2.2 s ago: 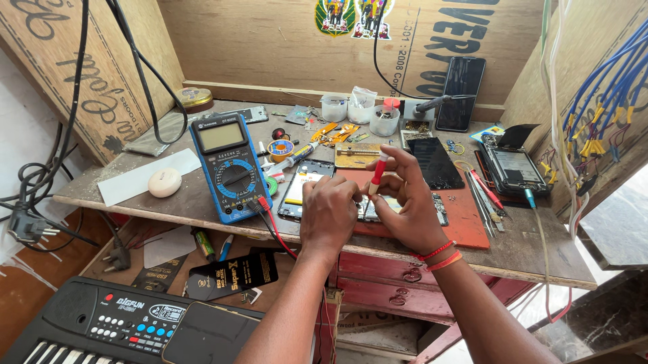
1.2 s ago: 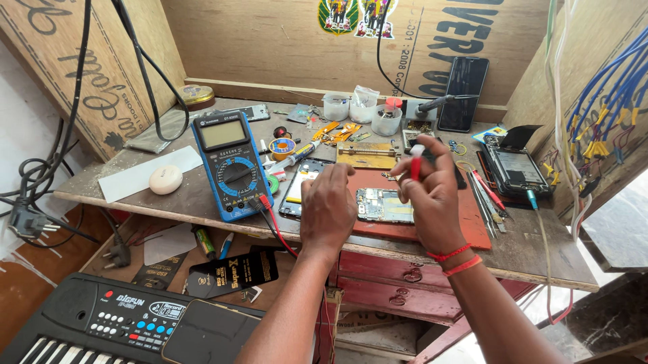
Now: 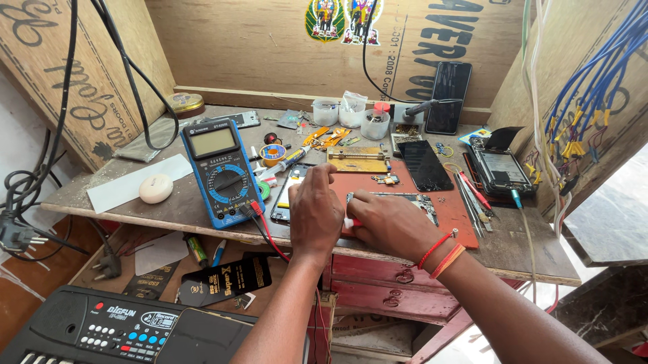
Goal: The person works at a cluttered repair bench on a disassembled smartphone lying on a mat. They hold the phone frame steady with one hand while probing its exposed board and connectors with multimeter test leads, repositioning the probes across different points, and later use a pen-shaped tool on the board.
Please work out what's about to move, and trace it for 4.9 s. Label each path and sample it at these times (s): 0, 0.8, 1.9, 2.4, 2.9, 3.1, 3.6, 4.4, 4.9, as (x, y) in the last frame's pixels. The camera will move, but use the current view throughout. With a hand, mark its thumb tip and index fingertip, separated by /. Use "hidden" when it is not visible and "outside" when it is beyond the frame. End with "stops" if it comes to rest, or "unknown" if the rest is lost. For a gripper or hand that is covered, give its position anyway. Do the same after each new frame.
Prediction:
red precision screwdriver with white cap: (357, 223) (459, 188) (380, 150) (371, 161) (372, 160) (374, 158) (361, 162) (353, 159) (352, 156)
right hand: (353, 232)/(360, 218) (445, 193)/(450, 189) (376, 145)/(397, 125) (362, 159)/(382, 140) (362, 158)/(383, 139) (363, 156)/(386, 140) (354, 164)/(367, 139) (349, 168)/(355, 133) (346, 163)/(347, 132)

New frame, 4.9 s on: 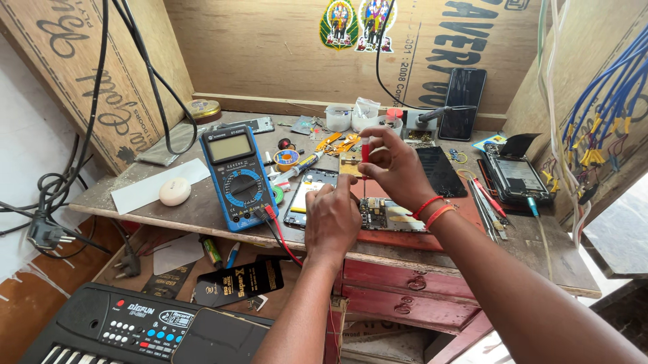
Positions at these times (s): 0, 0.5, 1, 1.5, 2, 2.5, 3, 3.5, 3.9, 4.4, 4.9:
red precision screwdriver with white cap: (364, 162) (363, 164) (368, 162) (371, 161) (376, 154) (364, 182) (358, 185) (354, 188) (353, 189) (363, 183) (352, 187)
right hand: (359, 169)/(359, 138) (360, 171)/(359, 140) (361, 171)/(366, 139) (368, 165)/(373, 133) (374, 161)/(380, 126) (366, 193)/(373, 191) (361, 199)/(367, 186) (356, 202)/(364, 188) (361, 201)/(363, 194) (365, 193)/(374, 189) (354, 198)/(362, 189)

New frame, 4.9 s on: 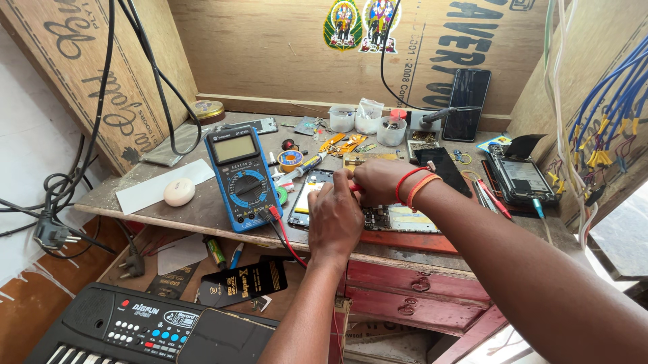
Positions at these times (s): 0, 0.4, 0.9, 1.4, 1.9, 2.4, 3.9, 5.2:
red precision screwdriver with white cap: (355, 188) (385, 172) (468, 186) (468, 194) (432, 160) (456, 172) (445, 178) (451, 181)
left hand: (352, 191)/(349, 175) (350, 195)/(349, 175) (354, 201)/(363, 202) (356, 199)/(365, 198) (352, 199)/(358, 195) (354, 199)/(358, 195) (368, 233)/(363, 212) (362, 224)/(360, 209)
right hand: (357, 199)/(365, 190) (382, 181)/(388, 179) (464, 195)/(474, 197) (461, 202)/(472, 204) (438, 155)/(431, 157) (460, 163)/(456, 162) (453, 166)/(462, 147) (463, 165)/(467, 158)

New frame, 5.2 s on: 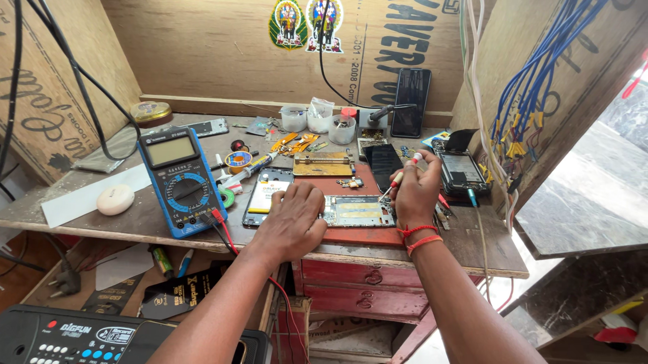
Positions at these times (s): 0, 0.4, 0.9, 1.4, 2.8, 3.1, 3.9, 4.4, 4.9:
left hand: (317, 222)/(315, 208) (316, 222)/(317, 206) (317, 223)/(317, 208) (317, 222)/(318, 209) (318, 229)/(318, 214) (323, 230)/(320, 214) stops
right hand: (411, 160)/(415, 154) (407, 162)/(411, 155) (406, 162)/(409, 155) (402, 163)/(406, 155) (400, 164)/(404, 155) (400, 164)/(404, 155) (396, 164)/(401, 155) (409, 161)/(413, 155) (398, 165)/(404, 155)

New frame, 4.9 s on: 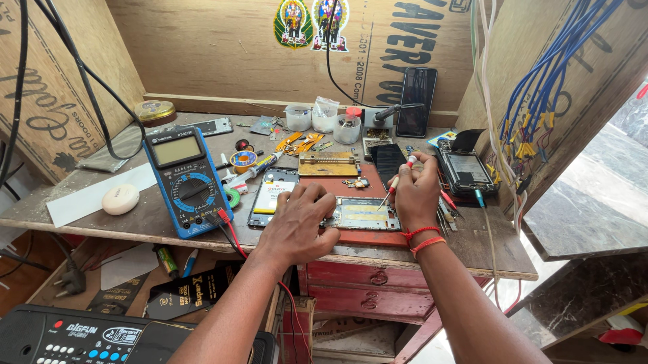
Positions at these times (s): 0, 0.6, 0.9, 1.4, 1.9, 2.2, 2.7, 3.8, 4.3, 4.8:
red precision screwdriver with white cap: (398, 178) (398, 179) (398, 179) (397, 179) (399, 177) (405, 174) (358, 175) (370, 153) (438, 152) (418, 161)
left hand: (331, 231)/(325, 214) (329, 230)/(325, 211) (327, 226)/(326, 202) (324, 225)/(324, 211) (319, 214)/(315, 208) (320, 206)/(320, 201) (326, 216)/(340, 192) (336, 227)/(327, 187) (339, 228)/(325, 184) (342, 227)/(326, 186)
right hand: (403, 164)/(409, 155) (403, 164)/(408, 155) (403, 164)/(408, 155) (402, 164)/(408, 155) (406, 161)/(411, 153) (415, 156)/(410, 148) (347, 199)/(342, 174) (367, 174)/(366, 171) (438, 148)/(475, 123) (411, 162)/(443, 137)

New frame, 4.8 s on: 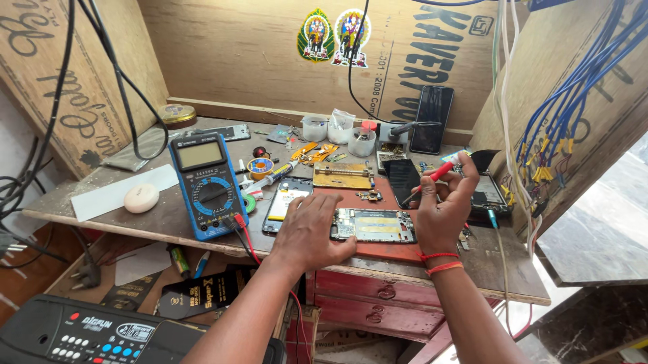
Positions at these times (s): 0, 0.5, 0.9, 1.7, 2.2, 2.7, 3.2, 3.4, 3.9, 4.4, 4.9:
left hand: (352, 239)/(338, 197) (351, 240)/(343, 200) (351, 241)/(337, 188) (351, 243)/(332, 212) (351, 243)/(330, 210) (352, 241)/(330, 208) (350, 242)/(328, 214) (351, 242)/(329, 204) (352, 243)/(326, 211) (342, 225)/(329, 204) (335, 234)/(336, 215)

